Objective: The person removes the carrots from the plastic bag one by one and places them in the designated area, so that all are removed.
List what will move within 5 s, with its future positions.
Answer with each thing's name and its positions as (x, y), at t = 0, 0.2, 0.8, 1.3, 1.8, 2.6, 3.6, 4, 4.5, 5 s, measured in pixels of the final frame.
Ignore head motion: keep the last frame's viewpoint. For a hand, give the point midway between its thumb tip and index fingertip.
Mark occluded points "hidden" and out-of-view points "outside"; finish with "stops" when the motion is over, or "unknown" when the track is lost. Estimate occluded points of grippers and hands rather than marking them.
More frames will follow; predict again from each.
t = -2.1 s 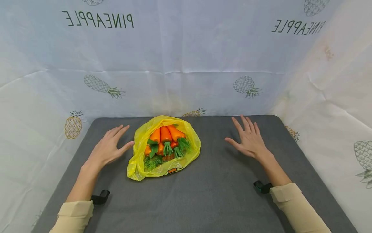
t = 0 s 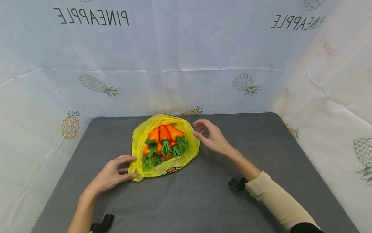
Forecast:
orange carrot with broad leaves: (174, 132) (174, 132) (174, 132) (174, 132) (174, 132) (174, 132) (177, 133) (179, 135) (185, 130) (198, 121)
right hand: (194, 130) (190, 132) (181, 134) (173, 134) (171, 133) (171, 133) (179, 135) (181, 139) (188, 134) (202, 125)

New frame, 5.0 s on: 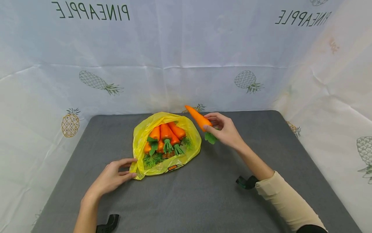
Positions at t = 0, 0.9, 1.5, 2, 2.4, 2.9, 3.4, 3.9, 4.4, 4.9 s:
orange carrot with broad leaves: (200, 119) (209, 118) (211, 122) stops
right hand: (204, 123) (212, 121) (214, 123) (213, 125) (214, 126) (214, 126) (215, 121) (210, 118) (198, 118) (186, 121)

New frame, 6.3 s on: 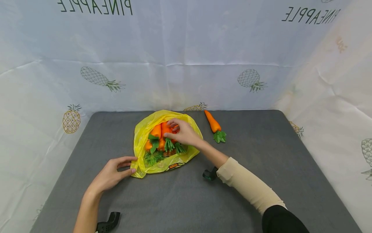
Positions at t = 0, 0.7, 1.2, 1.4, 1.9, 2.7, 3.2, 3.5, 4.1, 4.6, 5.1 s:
red-orange carrot with green stalks: (166, 130) (167, 131) (168, 130) (168, 130) (169, 131) (174, 133) (179, 130) (186, 126) (204, 115) (219, 115) (224, 118)
right hand: (164, 131) (159, 133) (161, 133) (162, 132) (164, 134) (171, 138) (177, 136) (184, 131) (204, 120) (219, 117) (225, 120)

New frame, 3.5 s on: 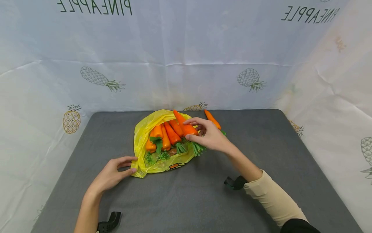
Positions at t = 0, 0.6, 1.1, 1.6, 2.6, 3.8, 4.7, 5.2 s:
red-orange carrot with green stalks: (186, 126) (204, 115) (219, 114) (223, 117) (225, 121) stops
right hand: (184, 131) (204, 120) (219, 116) (225, 120) (226, 125) (229, 120) (209, 119) (185, 128)

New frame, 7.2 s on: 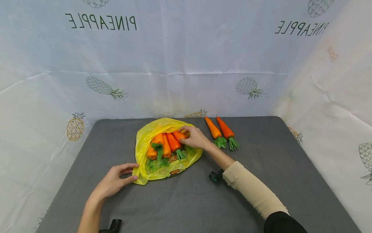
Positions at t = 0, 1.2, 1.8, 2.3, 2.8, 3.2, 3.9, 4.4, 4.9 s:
long orange carrot with feathery leaves: (180, 136) (184, 134) (189, 134) (204, 123) (221, 118) (229, 119) (234, 122) (234, 126) (234, 127)
right hand: (178, 137) (189, 135) (196, 134) (212, 125) (229, 119) (236, 119) (240, 122) (240, 126) (242, 130)

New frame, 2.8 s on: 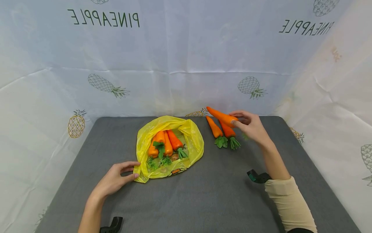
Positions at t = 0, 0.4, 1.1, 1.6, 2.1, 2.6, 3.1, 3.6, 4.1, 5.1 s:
long orange carrot with feathery leaves: (224, 117) (232, 118) (236, 122) (236, 126) (236, 126) (235, 126) (234, 127) (234, 127) (234, 127) hidden
right hand: (232, 118) (239, 118) (242, 121) (242, 125) (243, 129) (242, 130) (244, 127) (240, 122) (233, 119) (209, 126)

